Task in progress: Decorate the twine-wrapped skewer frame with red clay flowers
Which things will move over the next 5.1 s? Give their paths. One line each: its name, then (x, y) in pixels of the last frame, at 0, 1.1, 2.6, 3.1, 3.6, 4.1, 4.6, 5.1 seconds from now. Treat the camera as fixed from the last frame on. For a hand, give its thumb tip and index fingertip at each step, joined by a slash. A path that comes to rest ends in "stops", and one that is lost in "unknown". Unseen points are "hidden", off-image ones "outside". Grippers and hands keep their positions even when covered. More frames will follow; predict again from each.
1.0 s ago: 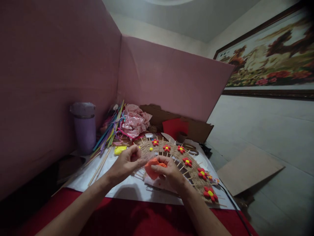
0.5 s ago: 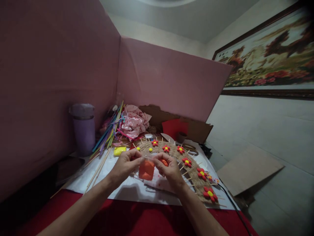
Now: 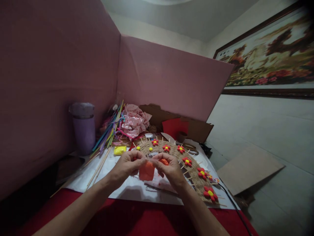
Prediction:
left hand: (147, 159)/(144, 164) (151, 162)/(148, 166) (150, 163)/(146, 166) (146, 166)/(144, 165) (150, 163)/(144, 166) (151, 162)/(146, 165) (149, 160)/(147, 164) (147, 156)/(142, 161)

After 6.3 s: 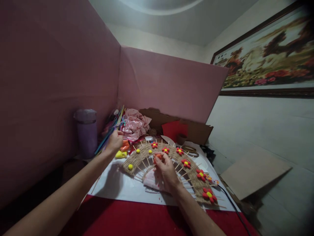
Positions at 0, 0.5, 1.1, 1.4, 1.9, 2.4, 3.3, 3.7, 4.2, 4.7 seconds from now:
lump of orange clay: (158, 157) (150, 160) (148, 162) (150, 160) (149, 160) (149, 161) (145, 161) (146, 162) (146, 163) (142, 159)
left hand: (126, 137)/(125, 134) (149, 154)/(149, 167) (150, 156)/(151, 162) (153, 159)/(153, 162) (151, 158)/(151, 163) (152, 160)/(151, 164) (152, 158)/(151, 160) (148, 167)/(151, 161) (151, 164)/(151, 158) (150, 156)/(148, 157)
right hand: (157, 155)/(156, 155) (151, 164)/(148, 154) (151, 162)/(152, 164) (156, 157)/(156, 164) (152, 160)/(152, 160) (153, 160)/(152, 161) (153, 162)/(148, 160) (160, 158)/(157, 156) stops

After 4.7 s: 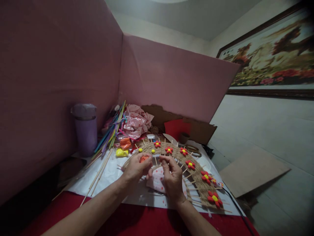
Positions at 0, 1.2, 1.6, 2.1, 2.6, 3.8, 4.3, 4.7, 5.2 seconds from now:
lump of orange clay: (145, 160) (152, 162) (152, 164) (148, 166) (151, 163) (148, 163) (153, 164) (152, 163) (150, 164)
left hand: (155, 158)/(152, 158) (150, 152)/(158, 156) (157, 163)/(158, 161) (155, 157)/(152, 161) (154, 157)/(154, 156) (153, 155)/(153, 160) (155, 160)/(156, 153) (156, 160)/(156, 160) (156, 162)/(154, 159)

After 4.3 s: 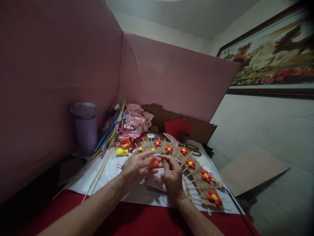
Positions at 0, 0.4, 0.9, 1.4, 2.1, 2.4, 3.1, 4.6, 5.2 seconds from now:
lump of orange clay: (153, 163) (152, 162) (150, 162) (146, 158) (152, 164) (152, 162) (150, 165) (155, 162) (155, 162)
left hand: (155, 159)/(156, 152) (156, 159)/(156, 159) (156, 161)/(154, 158) (156, 157)/(152, 156) (155, 159)/(158, 156) (157, 160)/(157, 156) (154, 155)/(156, 161) (158, 162)/(160, 155) (155, 157)/(160, 156)

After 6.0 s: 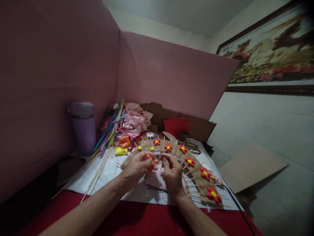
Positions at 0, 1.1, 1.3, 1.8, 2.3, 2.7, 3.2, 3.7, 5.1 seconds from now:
lump of orange clay: (150, 161) (152, 168) (152, 164) (150, 157) (151, 163) (149, 163) stops
left hand: (156, 159)/(154, 157) (155, 155)/(160, 161) (156, 161)/(158, 157) (159, 166)/(156, 151) (158, 162)/(157, 160) (157, 161)/(155, 160) (160, 165)/(155, 156) (158, 160)/(157, 157) (156, 159)/(156, 157)

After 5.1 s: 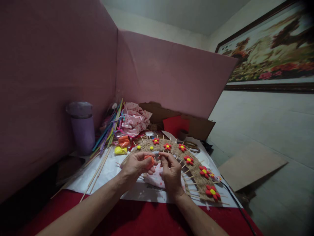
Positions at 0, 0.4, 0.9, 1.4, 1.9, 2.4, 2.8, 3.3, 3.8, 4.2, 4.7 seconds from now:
left hand: (155, 157)/(155, 156) (152, 156)/(155, 152) (153, 155)/(153, 160) (154, 156)/(154, 157) (156, 158)/(154, 157) (158, 163)/(156, 156) (158, 161)/(158, 161) (155, 158)/(157, 154) (155, 158)/(153, 158) (152, 153)/(155, 157) (156, 159)/(156, 158)
right hand: (163, 157)/(159, 155) (163, 157)/(159, 155) (162, 157)/(158, 155) (162, 157)/(158, 155) (162, 157)/(158, 155) (162, 157)/(159, 155) (162, 157)/(159, 155) (162, 157)/(158, 157) (156, 165)/(151, 158) (150, 165)/(151, 156) (159, 159)/(154, 158)

